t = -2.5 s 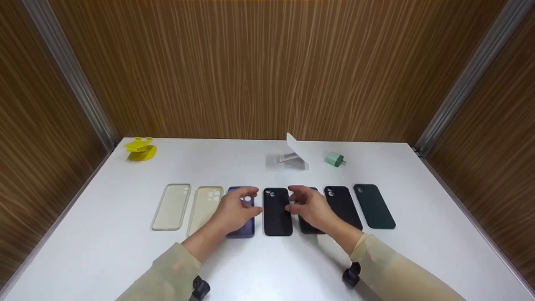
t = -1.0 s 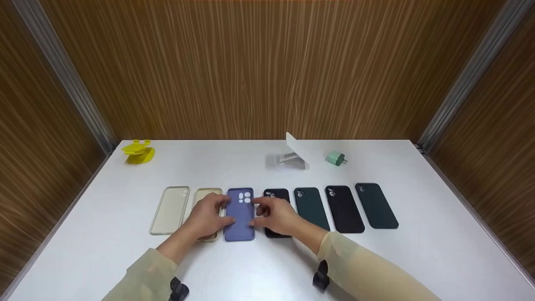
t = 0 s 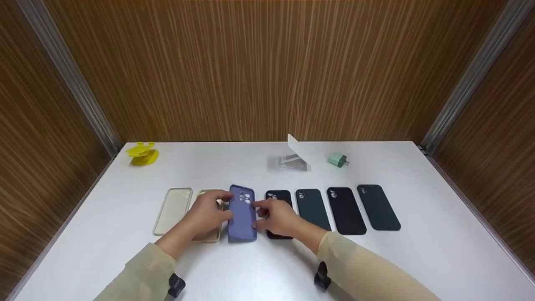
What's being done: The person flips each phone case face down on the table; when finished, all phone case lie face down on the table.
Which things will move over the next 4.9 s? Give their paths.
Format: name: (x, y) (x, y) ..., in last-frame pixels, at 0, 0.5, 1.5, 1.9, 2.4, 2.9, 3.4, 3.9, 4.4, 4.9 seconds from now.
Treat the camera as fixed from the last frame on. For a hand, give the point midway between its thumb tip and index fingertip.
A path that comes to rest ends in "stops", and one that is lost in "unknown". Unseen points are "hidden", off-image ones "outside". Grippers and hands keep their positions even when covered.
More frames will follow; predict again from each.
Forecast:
purple phone case: (242, 213) (243, 212) (246, 211) (249, 211) (251, 210) (256, 203) (251, 199) (246, 202) (245, 209) (244, 212)
left hand: (237, 201) (240, 200) (243, 199) (254, 200) (258, 202) (260, 199) (251, 194) (246, 196) (241, 197) (240, 200)
right hand: (258, 213) (256, 215) (254, 195) (254, 195) (255, 194) (263, 187) (263, 185) (263, 189) (263, 195) (261, 198)

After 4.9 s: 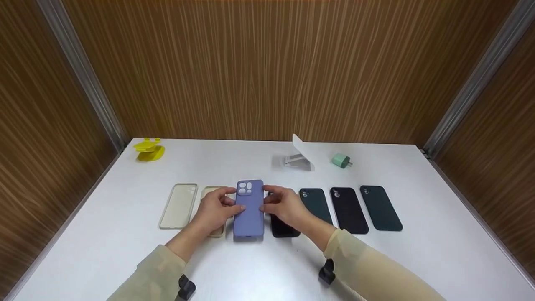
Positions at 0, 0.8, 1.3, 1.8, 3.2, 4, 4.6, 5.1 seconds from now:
left hand: (245, 197) (244, 200) (245, 201) (246, 201) (208, 196) (209, 201) (208, 199) (209, 195)
right hand: (266, 196) (265, 199) (265, 200) (265, 200) (229, 198) (228, 206) stops

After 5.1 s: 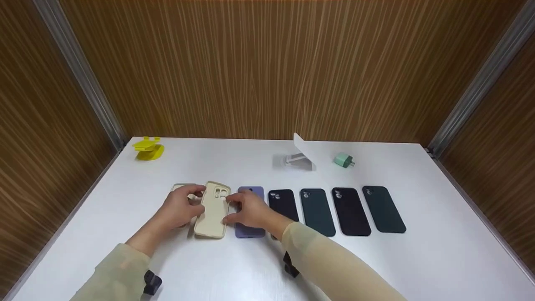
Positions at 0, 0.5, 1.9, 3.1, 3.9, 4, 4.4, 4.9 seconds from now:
cream phone case: (212, 210) (215, 208) (214, 208) (225, 206) (224, 201) (223, 199) (217, 196) (216, 201)
left hand: (208, 195) (212, 194) (211, 199) (228, 201) (226, 195) (226, 193) (217, 189) (212, 189)
right hand: (229, 209) (230, 209) (227, 204) (228, 191) (233, 183) stops

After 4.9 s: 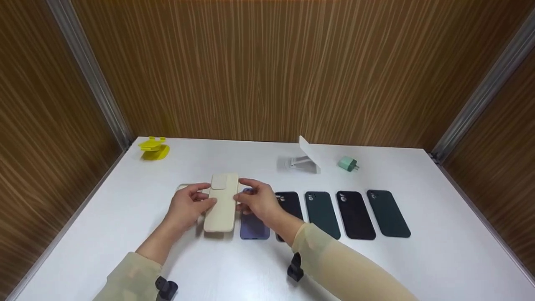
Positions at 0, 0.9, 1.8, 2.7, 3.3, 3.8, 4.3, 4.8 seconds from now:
left hand: (217, 190) (216, 194) (218, 197) (181, 187) (180, 192) (182, 193) (186, 191) (184, 189)
right hand: (240, 186) (239, 196) (239, 199) (216, 193) (202, 198) stops

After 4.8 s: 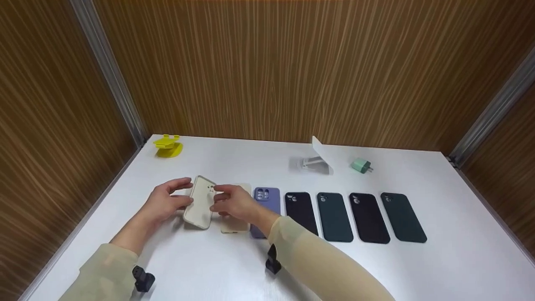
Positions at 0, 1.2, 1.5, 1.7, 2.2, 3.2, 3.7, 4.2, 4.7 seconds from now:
off-white phone case: (200, 202) (216, 205) (217, 205) (217, 203) (216, 196) (208, 196) (205, 199) stops
left hand: (197, 186) (218, 191) (221, 192) (221, 192) (219, 188) (207, 188) (205, 192) stops
right hand: (216, 197) (223, 184) (224, 184) (225, 184) (225, 179) (224, 190) (222, 194) (221, 196) (222, 199)

